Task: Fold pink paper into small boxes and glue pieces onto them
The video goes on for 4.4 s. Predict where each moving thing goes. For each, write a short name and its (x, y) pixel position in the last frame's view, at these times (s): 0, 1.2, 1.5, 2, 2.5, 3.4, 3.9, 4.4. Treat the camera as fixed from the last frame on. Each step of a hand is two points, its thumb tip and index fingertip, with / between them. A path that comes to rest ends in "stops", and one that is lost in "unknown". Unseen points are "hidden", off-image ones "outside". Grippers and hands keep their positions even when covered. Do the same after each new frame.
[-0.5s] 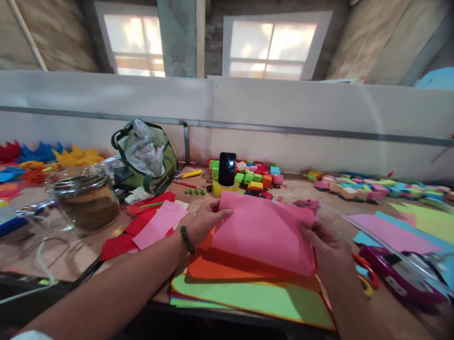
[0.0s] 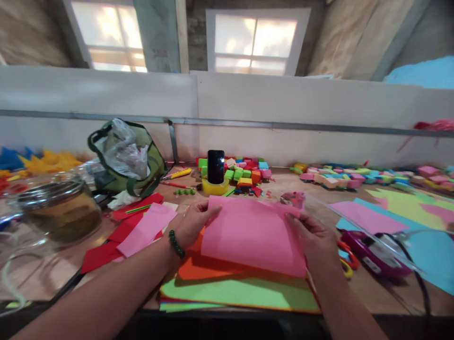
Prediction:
left hand: (223, 207)/(222, 212) (218, 204)/(209, 215) (220, 207)/(214, 213) (221, 206)/(217, 212) (220, 206)/(219, 208) (218, 204)/(213, 204) stops
right hand: (286, 216)/(288, 215) (284, 216)/(287, 216) (289, 215)/(289, 216) (290, 214)/(291, 213) stops

